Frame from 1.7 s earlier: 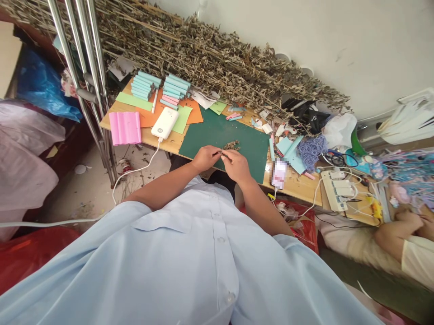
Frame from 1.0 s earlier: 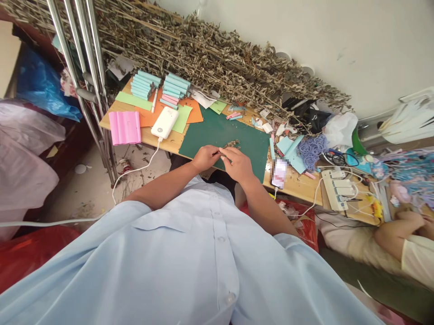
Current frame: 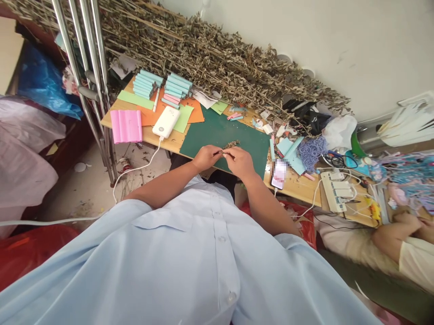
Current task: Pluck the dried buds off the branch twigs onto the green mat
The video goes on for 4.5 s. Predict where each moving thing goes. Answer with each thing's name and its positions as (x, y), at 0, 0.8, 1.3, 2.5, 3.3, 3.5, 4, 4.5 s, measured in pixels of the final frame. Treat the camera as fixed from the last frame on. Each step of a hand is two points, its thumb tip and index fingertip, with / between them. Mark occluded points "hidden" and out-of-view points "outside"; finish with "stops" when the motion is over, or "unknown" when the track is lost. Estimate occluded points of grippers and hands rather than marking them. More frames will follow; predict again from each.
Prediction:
right hand: (225, 154)/(220, 154) (217, 152)/(224, 152) (223, 154)/(221, 155) (223, 157)/(220, 155) (221, 155)/(219, 156) (220, 156)/(219, 156) (224, 155)/(219, 154) (220, 157)/(217, 159)

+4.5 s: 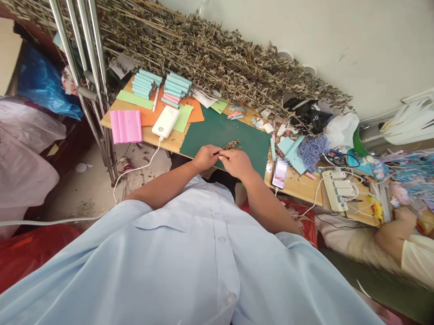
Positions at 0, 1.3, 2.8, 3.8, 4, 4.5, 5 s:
small pink paper tube: (220, 154) (222, 152) (222, 154) (212, 140) (212, 140) (219, 148) (221, 149)
left hand: (220, 154)/(224, 156) (223, 154)/(222, 157) (222, 154)/(223, 157) (210, 126)/(213, 139) (211, 127)/(213, 140) (221, 136)/(220, 145) (223, 137)/(222, 146)
right hand: (221, 157)/(217, 159) (226, 154)/(220, 151) (225, 157)/(220, 155) (231, 161)/(231, 163) (230, 158)/(228, 160) (222, 157)/(218, 150) (222, 157)/(221, 151)

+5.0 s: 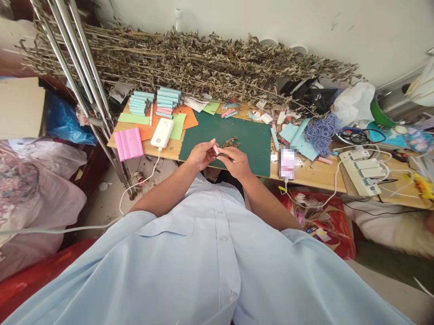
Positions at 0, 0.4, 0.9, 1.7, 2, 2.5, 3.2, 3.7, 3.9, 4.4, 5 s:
small pink paper tube: (216, 150) (218, 153) (220, 158) (223, 169) (218, 159) (215, 147) (219, 152) stops
left hand: (217, 138)/(218, 146) (220, 141)/(219, 150) (223, 147)/(223, 154) (231, 165)/(225, 173) (224, 155)/(222, 158) (217, 147)/(217, 147) (222, 154)/(221, 153) stops
right hand: (218, 157)/(216, 151) (219, 159)/(217, 154) (221, 165)/(230, 140) (221, 176)/(222, 155) (224, 169)/(230, 149) (241, 146)/(236, 145) (242, 144)/(240, 144) (225, 149)/(222, 151) (224, 150)/(221, 153) (223, 151)/(218, 153) (221, 151)/(217, 151)

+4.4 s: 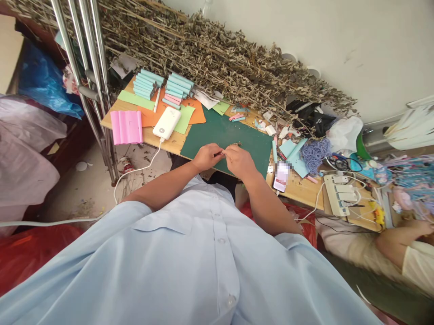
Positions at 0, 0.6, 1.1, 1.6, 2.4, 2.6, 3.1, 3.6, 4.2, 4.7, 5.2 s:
right hand: (227, 154)/(221, 155) (226, 154)/(221, 152) (225, 151)/(220, 144) (227, 153)/(221, 144) (224, 156)/(220, 157) (224, 155)/(220, 156) (222, 154)/(219, 148) (224, 152)/(222, 143) (224, 155)/(219, 145) (227, 152)/(221, 151) (224, 156)/(221, 158)

